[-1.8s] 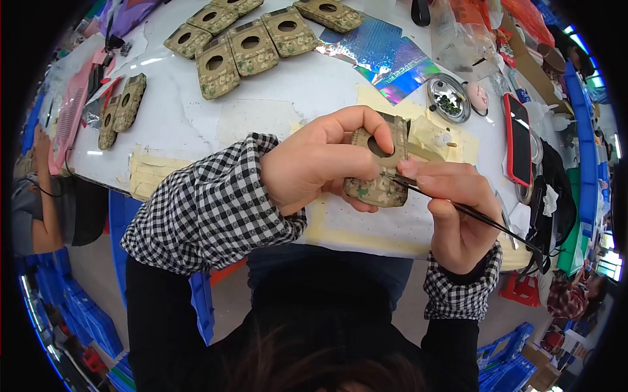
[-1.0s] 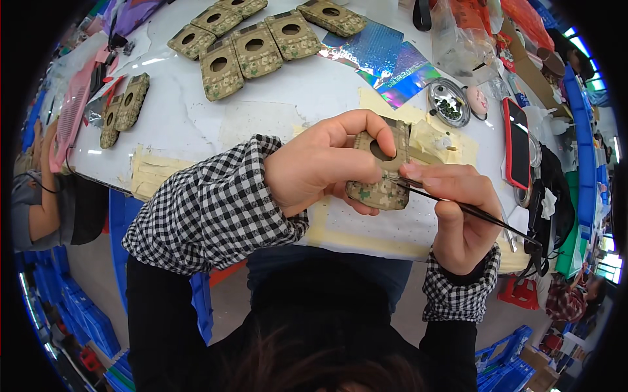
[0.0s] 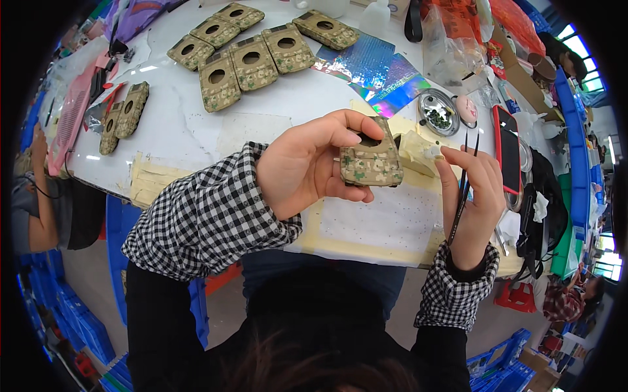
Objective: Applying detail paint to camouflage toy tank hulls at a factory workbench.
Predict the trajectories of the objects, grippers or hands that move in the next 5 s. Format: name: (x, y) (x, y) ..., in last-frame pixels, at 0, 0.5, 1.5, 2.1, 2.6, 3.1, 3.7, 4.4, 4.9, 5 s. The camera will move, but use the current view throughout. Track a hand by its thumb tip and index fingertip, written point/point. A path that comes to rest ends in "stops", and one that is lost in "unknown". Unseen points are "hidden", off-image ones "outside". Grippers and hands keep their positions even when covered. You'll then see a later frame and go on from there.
camouflage toy tank hull: (371, 155) (372, 163) (372, 168) (373, 168) (369, 170) (368, 168) (369, 167) (364, 176) stops
black tweezers: (463, 191) (489, 218) (466, 192) (470, 191) (474, 225) (470, 224) (468, 223) (487, 219) (467, 194) (464, 191)
thin applicator stick: (441, 156) (463, 180) (433, 173) (450, 150) (435, 150) stops
left hand: (351, 128)/(380, 134) (353, 136)/(381, 142) (359, 140)/(383, 147) (357, 141)/(382, 147) (356, 141)/(378, 149) (355, 140)/(374, 148) (356, 140)/(375, 148) (363, 159)/(373, 158) (365, 171)/(374, 157) (367, 171)/(374, 156)
right hand: (444, 164)/(453, 153) (461, 180)/(469, 169) (437, 173)/(436, 170) (456, 151)/(464, 148) (458, 214)/(466, 193) (452, 212)/(449, 210) (453, 210)/(447, 208) (468, 210)/(463, 203) (422, 195)/(420, 184) (419, 193)/(418, 182)

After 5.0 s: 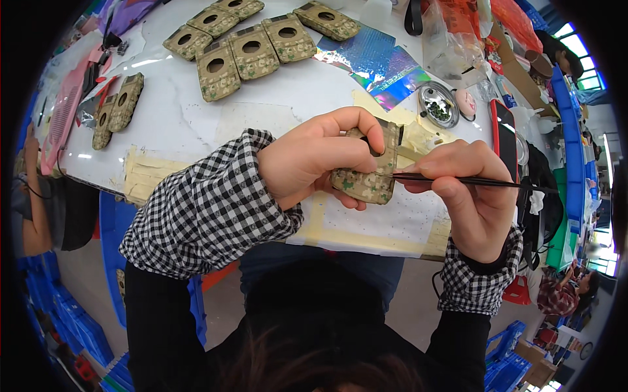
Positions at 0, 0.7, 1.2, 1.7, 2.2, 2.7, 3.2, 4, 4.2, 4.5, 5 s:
camouflage toy tank hull: (372, 164) (371, 163) (371, 162) (370, 160) (370, 157) (369, 156) (370, 156) (369, 157) (369, 157) (368, 157) (364, 151)
black tweezers: (471, 180) (469, 184) (467, 187) (468, 192) (465, 199) (460, 202) (459, 204) (459, 203) (461, 201) (476, 197) (471, 180)
left hand: (373, 161)/(379, 146) (375, 162)/(378, 146) (376, 164)/(378, 145) (372, 167)/(377, 144) (374, 164)/(379, 141) (372, 164)/(377, 141) (371, 164)/(376, 140) (372, 163)/(377, 140) (371, 164)/(377, 140) (370, 164)/(377, 140) (368, 128)/(376, 132)
right hand: (426, 183)/(425, 172) (418, 190)/(419, 172) (418, 190)/(419, 170) (423, 194)/(426, 171) (413, 199)/(427, 174) (408, 200)/(424, 175) (407, 201)/(423, 176) (406, 200)/(422, 175) (410, 201)/(425, 176) (450, 194)/(453, 171) (452, 148)/(460, 138)

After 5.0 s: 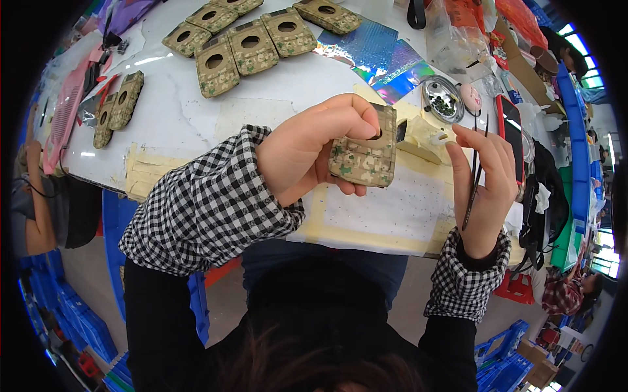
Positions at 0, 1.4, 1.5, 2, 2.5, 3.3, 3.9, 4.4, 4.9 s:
camouflage toy tank hull: (365, 146) (368, 157) (370, 158) (368, 153) (346, 106) (331, 75) (342, 86) (352, 90) (355, 94)
black tweezers: (476, 176) (467, 180) (468, 182) (491, 187) (496, 189) (509, 178) (491, 179) (403, 223) (402, 204)
thin applicator stick: (443, 136) (425, 162) (427, 163) (464, 140) (441, 140) stops
left hand: (369, 123)/(377, 127) (374, 143)/(380, 139) (375, 144)/(380, 139) (367, 138)/(375, 132) (346, 86)/(353, 85) (328, 53)/(333, 57) (341, 65)/(343, 69) (352, 66)/(356, 69) (354, 68)/(361, 72)
right hand: (456, 144)/(465, 133) (430, 159)/(432, 150) (431, 160)/(432, 151) (476, 138)/(481, 138) (489, 184)/(484, 144) (521, 232)/(521, 150) (491, 194)/(507, 142) (375, 230)/(369, 209) (368, 215)/(361, 207)

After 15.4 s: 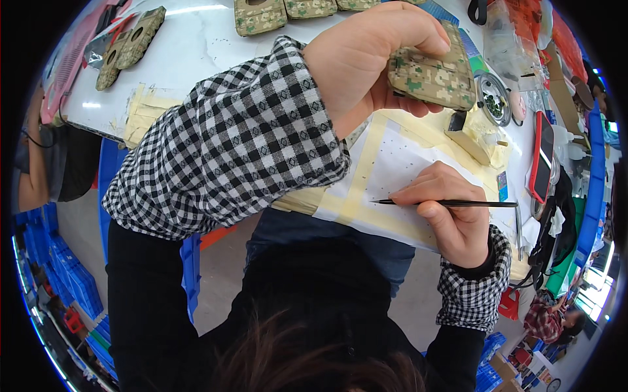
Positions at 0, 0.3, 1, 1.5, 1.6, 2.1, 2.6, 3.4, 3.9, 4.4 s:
camouflage toy tank hull: (434, 66) (433, 64) (434, 126) stops
black tweezers: (446, 203) (448, 203) (556, 211) (554, 182) (555, 177) (552, 174) (550, 179) (549, 180) stops
left hand: (427, 34)/(433, 38) (430, 34)/(434, 36) (445, 128)/(454, 74) (446, 121)/(452, 90) (445, 121)/(452, 92) (445, 116)/(453, 92) (446, 115)/(453, 91) (444, 123)/(452, 89) (439, 128)/(451, 87) (438, 131)/(452, 89)
right hand: (409, 210)/(403, 197) (415, 208)/(406, 198) (555, 218)/(524, 188) (550, 182)/(498, 158) (551, 178)/(496, 154) (547, 173)/(495, 147) (545, 176)/(496, 147) (526, 170)/(497, 145) (517, 170)/(495, 149) (542, 188)/(494, 145)

